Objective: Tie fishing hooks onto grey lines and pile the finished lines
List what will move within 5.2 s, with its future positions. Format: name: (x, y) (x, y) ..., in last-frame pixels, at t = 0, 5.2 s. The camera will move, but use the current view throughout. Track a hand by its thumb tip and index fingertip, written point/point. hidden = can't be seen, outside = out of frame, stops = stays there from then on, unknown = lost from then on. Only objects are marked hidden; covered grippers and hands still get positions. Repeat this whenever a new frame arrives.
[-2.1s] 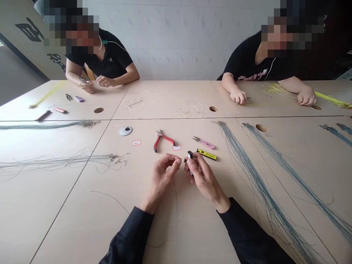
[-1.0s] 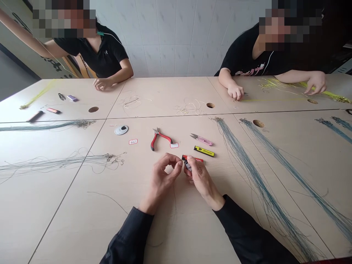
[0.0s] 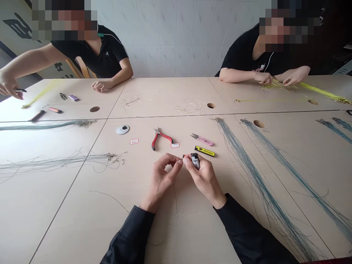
thick bundle of grey hooked lines: (48, 125) (57, 121)
left hand: (181, 161)/(181, 165) (113, 96)/(107, 97)

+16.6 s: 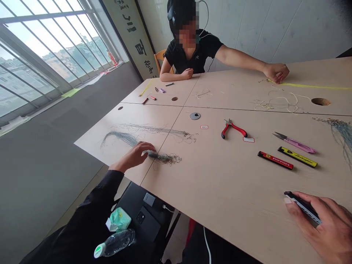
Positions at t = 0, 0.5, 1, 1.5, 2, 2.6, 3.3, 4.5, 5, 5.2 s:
black lighter: hidden hidden hidden (301, 205) (302, 206) (301, 205) (302, 206) (292, 157) stops
single grey fishing line: hidden hidden hidden hidden hidden hidden (189, 139) (222, 141) stops
left hand: (148, 152)/(156, 151) (148, 145)/(154, 144) (173, 134)/(178, 131) (192, 138)/(194, 140) (195, 140)/(195, 143) (196, 142)/(195, 144) (223, 147)/(226, 146) (277, 144)/(268, 142) (272, 147)/(267, 155) (275, 149)/(267, 155)

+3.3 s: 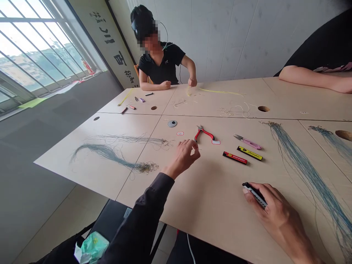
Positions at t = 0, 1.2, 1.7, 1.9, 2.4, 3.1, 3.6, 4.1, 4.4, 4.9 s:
black lighter: (255, 195) (243, 156) stops
single grey fishing line: (165, 147) (191, 147) stops
left hand: (195, 152)/(197, 151) (230, 146)/(227, 145) (229, 149)/(228, 156) (231, 150)/(228, 155) (233, 149)/(228, 155) (233, 152)/(228, 158) (233, 150)/(231, 153) (235, 151)/(230, 154) (235, 152)/(232, 152) (234, 149)/(230, 154)
right hand: (248, 192)/(249, 188) (232, 152)/(229, 156) (234, 151)/(232, 153) (234, 151)/(231, 152) (232, 151)/(230, 153) (233, 151)/(232, 156) (233, 152)/(233, 160) stops

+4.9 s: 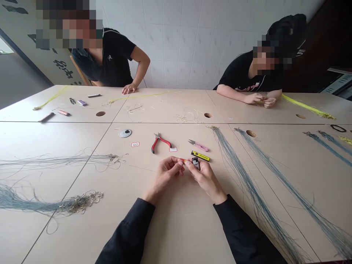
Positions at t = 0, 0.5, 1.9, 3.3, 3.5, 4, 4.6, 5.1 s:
left hand: (186, 160)/(184, 165) (185, 160)/(183, 165) (184, 160)/(182, 166) (185, 165)/(183, 169) (185, 165)/(182, 169) (185, 166)/(182, 169) (184, 167)/(182, 169) (186, 164)/(183, 168)
right hand: (186, 162)/(187, 170) (184, 163)/(185, 172) (187, 162)/(187, 167) (186, 164)/(189, 171) (186, 165)/(188, 170) (186, 164)/(188, 170) (187, 163)/(188, 167) (191, 157)/(189, 163)

